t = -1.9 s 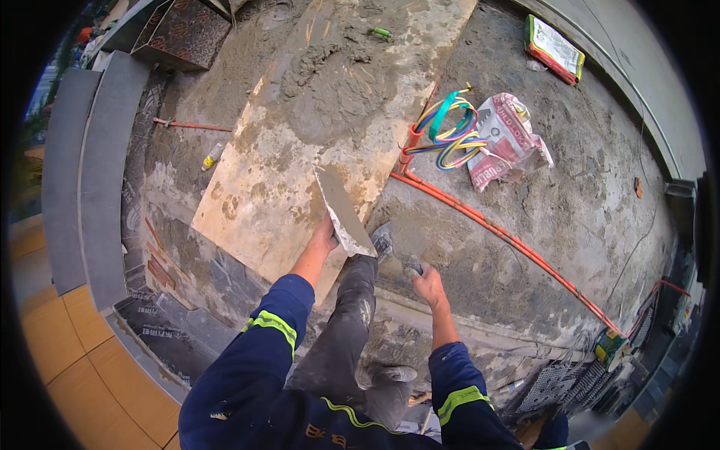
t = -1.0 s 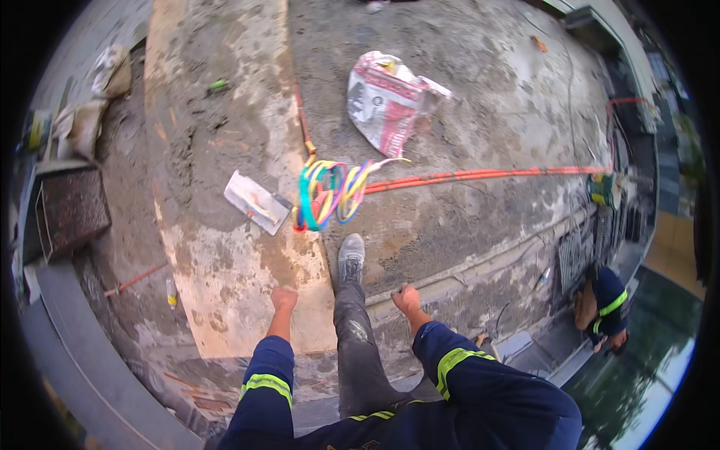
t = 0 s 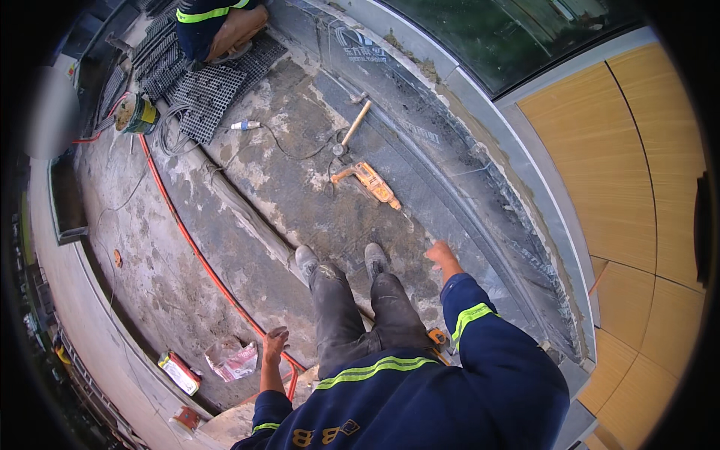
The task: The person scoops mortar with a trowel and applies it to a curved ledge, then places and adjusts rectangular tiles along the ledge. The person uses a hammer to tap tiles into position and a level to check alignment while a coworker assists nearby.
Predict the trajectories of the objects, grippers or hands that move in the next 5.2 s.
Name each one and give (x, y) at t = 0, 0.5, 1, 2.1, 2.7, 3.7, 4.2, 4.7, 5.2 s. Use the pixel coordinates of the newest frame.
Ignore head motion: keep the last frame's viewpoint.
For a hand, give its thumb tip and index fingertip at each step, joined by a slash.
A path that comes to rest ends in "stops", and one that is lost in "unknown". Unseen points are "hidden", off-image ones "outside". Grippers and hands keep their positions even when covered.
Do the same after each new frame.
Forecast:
wooden-handled mallet: (353, 127) (353, 127) (344, 145) (483, 50) (443, 65) (444, 69) (453, 61) (456, 67) (451, 72)
left hand: (287, 334)/(286, 328) (241, 231)/(244, 233) (227, 159)/(229, 155) (395, 26)/(392, 31) (403, 59)/(394, 70) (402, 69)/(387, 77) (403, 72)/(386, 79) stops
right hand: (425, 250)/(433, 242) (363, 138)/(351, 144) (361, 143)/(357, 142) (485, 74)/(489, 74) (454, 78)/(452, 83) (453, 82)/(451, 88) (456, 74)/(455, 81) (452, 81)/(451, 85) (454, 84)/(452, 89)

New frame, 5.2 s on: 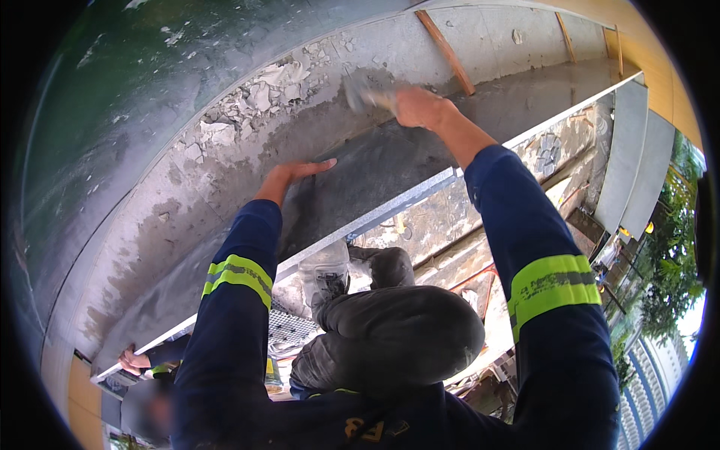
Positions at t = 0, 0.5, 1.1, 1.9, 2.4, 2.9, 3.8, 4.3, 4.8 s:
wooden-handled mallet: (375, 98) (369, 94) (366, 95) (384, 117) (384, 122) (391, 114) (396, 100) (369, 68) (393, 120)
left hand: (333, 165)/(310, 172) (339, 163)/(323, 161) (334, 161)/(319, 162) (325, 161)/(315, 161) (354, 153)/(331, 155) (353, 153)/(337, 151) (374, 160)/(340, 154) stops
right hand: (400, 104)/(397, 101) (399, 101)/(396, 98) (398, 109)/(394, 106) (409, 121)/(406, 116) (409, 116)/(407, 119) (430, 114)/(418, 109) (434, 110)/(428, 105) (409, 109)/(404, 104) (420, 122)/(414, 118)

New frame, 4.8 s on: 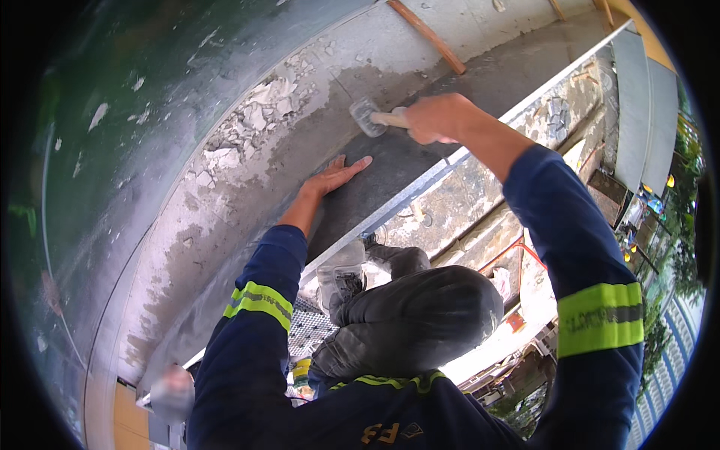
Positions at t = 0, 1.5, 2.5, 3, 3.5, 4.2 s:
wooden-handled mallet: (380, 118) (386, 98) (385, 104) (437, 62) (461, 52) (495, 291)
left hand: (368, 162)/(339, 159) (358, 161)/(339, 159) (351, 159)/(335, 157) (381, 133)/(378, 129) (419, 132)/(395, 126) (418, 137)/(389, 122)
right hand: (406, 116)/(401, 112) (429, 114)/(427, 117) (430, 118)/(421, 103) (456, 118)/(461, 104) (464, 119)/(468, 110) (472, 301)/(471, 307)

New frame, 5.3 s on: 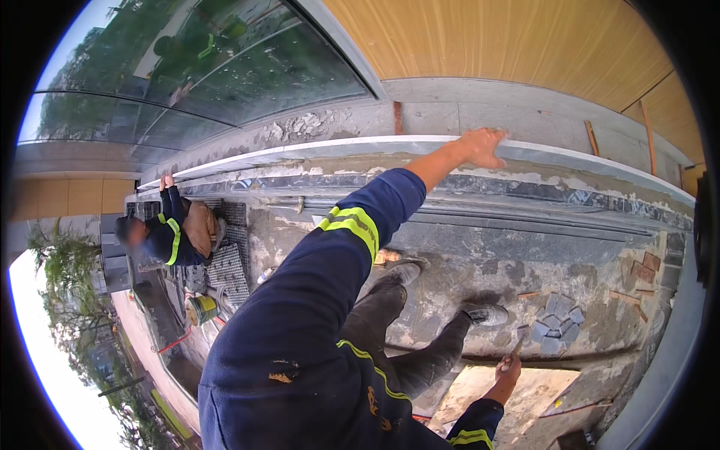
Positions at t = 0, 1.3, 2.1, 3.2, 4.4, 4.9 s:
wooden-handled mallet: (516, 346) (649, 274) (634, 280) stops
reddish ribbed wooden plank: (651, 261) (651, 261) (656, 259) (658, 293) (624, 300) (651, 292)
left hand: (485, 164)/(483, 133) (649, 287)/(645, 281) (647, 297)/(647, 289) (651, 302)/(650, 298) (573, 312)/(554, 326) (590, 414)/(581, 419)
right hand: (515, 351)/(513, 354) (638, 281)/(633, 283) (649, 249)/(649, 263) (656, 297)/(652, 299) (622, 303)/(621, 294) (650, 302)/(649, 281)

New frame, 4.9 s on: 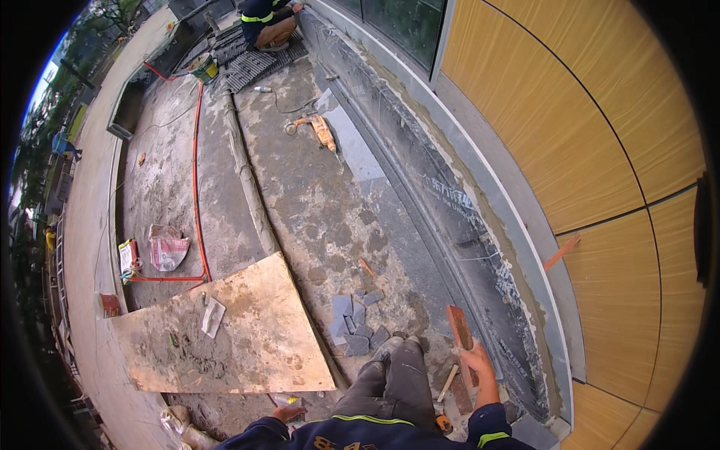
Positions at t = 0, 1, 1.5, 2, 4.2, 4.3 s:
reddish ribbed wooden plank: (462, 343) (331, 102) (281, 99) (288, 23) (372, 29) (375, 32)
small grey stone tile offcut: hidden hidden (198, 125) (237, 56) (317, 26) (318, 25)
left hand: (308, 410)/(297, 411) (217, 214)/(218, 221) (198, 124)/(196, 132) (234, 54)/(232, 59) (321, 34)/(320, 26) (321, 34)/(320, 26)
right hand: (453, 352)/(467, 340) (335, 120)/(359, 130) (285, 120)/(297, 134) (285, 44)/(299, 53) (379, 39)/(375, 49) (383, 45)/(378, 52)

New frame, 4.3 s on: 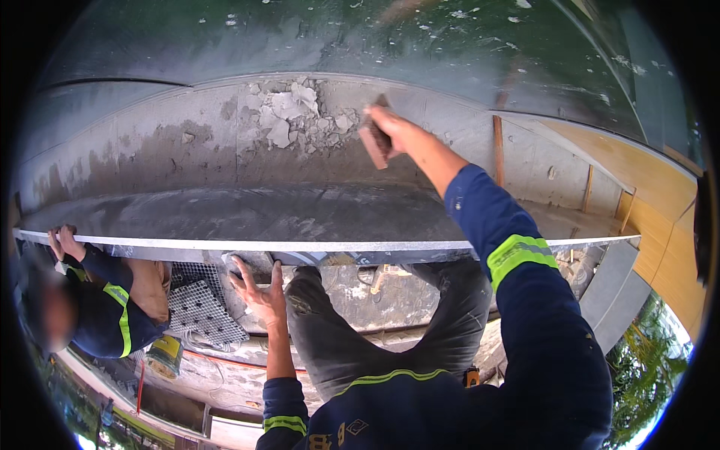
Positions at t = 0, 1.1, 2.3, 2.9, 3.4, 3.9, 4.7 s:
reddish ribbed wooden plank: (376, 135) (466, 170) (454, 167) (455, 167) (437, 157) (397, 137) (414, 141)
small grey stone tile offcut: (234, 265) (396, 112) (394, 89) (400, 85) (406, 83) stops
left hand: (279, 266)/(234, 256) (415, 132)/(370, 108) (381, 78)/(384, 84) (377, 76)/(383, 83) (384, 74)/(385, 77) stops
right hand: (368, 109)/(367, 127) (454, 174)/(462, 168) (452, 178)/(462, 163) (453, 177)/(461, 164) (428, 172)/(450, 143) (384, 153)/(417, 133) (418, 146)/(412, 141)

